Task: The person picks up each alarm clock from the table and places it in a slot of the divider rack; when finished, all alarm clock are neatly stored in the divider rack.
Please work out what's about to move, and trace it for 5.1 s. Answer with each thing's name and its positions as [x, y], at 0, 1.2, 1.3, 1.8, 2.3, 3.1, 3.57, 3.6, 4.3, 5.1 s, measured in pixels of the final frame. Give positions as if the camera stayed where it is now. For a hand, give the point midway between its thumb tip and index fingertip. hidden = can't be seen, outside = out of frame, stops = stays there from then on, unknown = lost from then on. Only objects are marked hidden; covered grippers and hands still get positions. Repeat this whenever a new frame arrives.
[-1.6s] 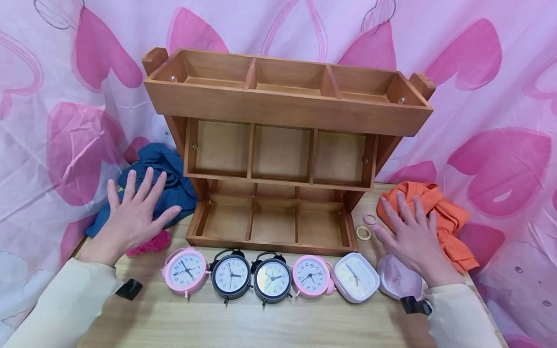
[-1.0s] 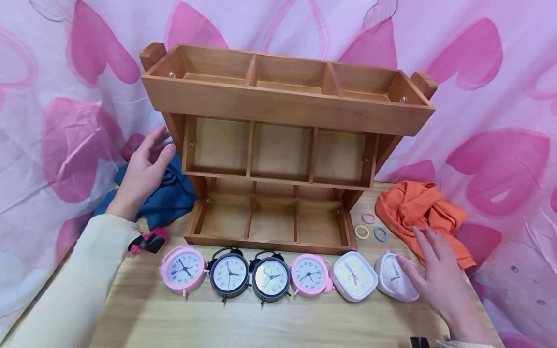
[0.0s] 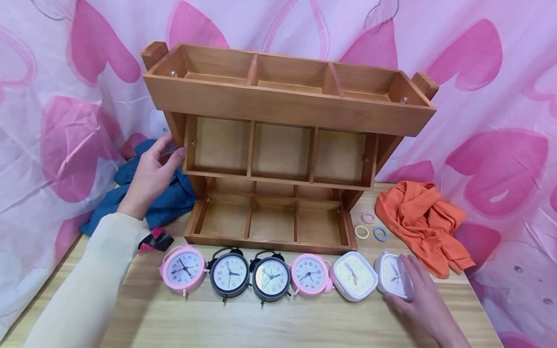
pale lavender square alarm clock: [395, 276] [337, 231] [329, 227] [320, 227] stops
white square alarm clock: [354, 276] [354, 276] [354, 276] [354, 276] [354, 276] [349, 275] [350, 275] [350, 275] [356, 265] [303, 222]
right hand: [395, 276] [343, 220] [331, 224] [328, 232] [352, 241] [351, 276] [350, 276] [350, 276] [357, 268] [304, 226]

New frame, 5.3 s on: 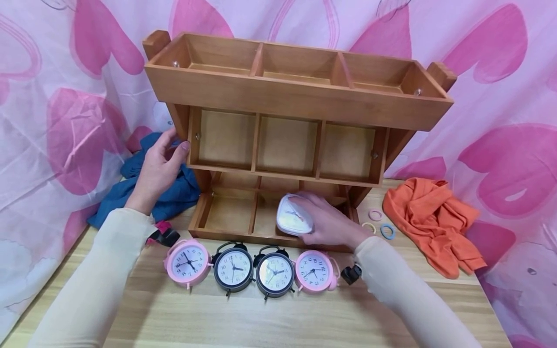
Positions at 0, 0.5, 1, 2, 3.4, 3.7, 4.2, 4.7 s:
white square alarm clock: [295, 216] [280, 216] stops
small pink twin-bell alarm clock: [313, 271] [313, 271] [313, 271] [313, 271] [314, 271] [315, 273] [324, 272] [302, 236]
right hand: [295, 219] [279, 224] [279, 224] [328, 251] [316, 276] [318, 278] [323, 274] [301, 240]

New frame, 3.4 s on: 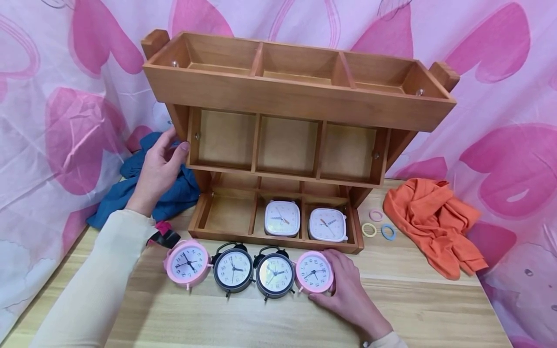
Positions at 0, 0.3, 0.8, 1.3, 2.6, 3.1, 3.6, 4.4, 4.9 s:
small pink twin-bell alarm clock: [314, 272] [316, 274] [324, 273] [303, 237] [219, 208] [222, 210] stops
right hand: [317, 277] [318, 279] [324, 275] [301, 241] [219, 208] [223, 209] [230, 206] [273, 248] [279, 273]

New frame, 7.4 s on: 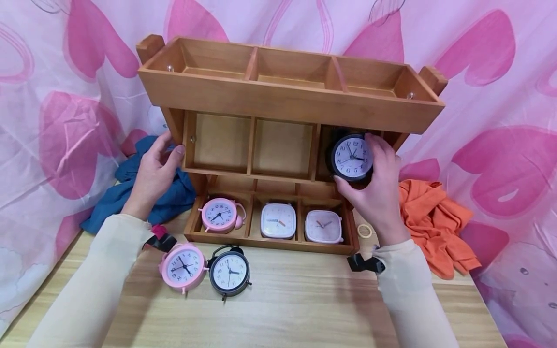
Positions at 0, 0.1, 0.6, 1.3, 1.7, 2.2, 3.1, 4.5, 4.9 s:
right hand: [353, 157] [353, 155] [348, 164] [353, 163] [354, 164] [344, 160] [339, 180] [222, 279] [225, 281]

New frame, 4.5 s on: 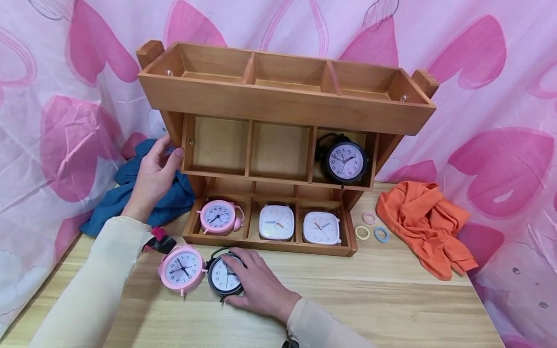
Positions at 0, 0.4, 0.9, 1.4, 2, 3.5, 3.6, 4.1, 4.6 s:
black twin-bell alarm clock: [226, 275] [228, 278] [245, 253] [272, 193] [280, 156] stops
right hand: [221, 280] [223, 282] [242, 256] [270, 194] [277, 156] [273, 180] [263, 193] [212, 253] [185, 270]

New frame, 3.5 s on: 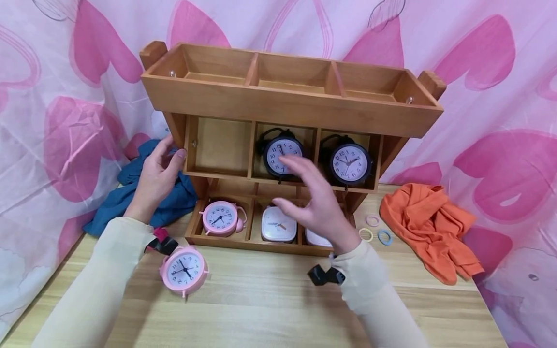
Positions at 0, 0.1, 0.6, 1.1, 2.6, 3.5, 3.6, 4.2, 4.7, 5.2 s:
large pink twin-bell alarm clock: [184, 271] [184, 271] [184, 271] [185, 270] [193, 271] [223, 169] [220, 158] [215, 149] stops
right hand: [276, 182] [266, 195] [214, 255] [187, 271] [191, 274] [222, 173] [218, 161] [214, 148] [217, 153] [212, 146]

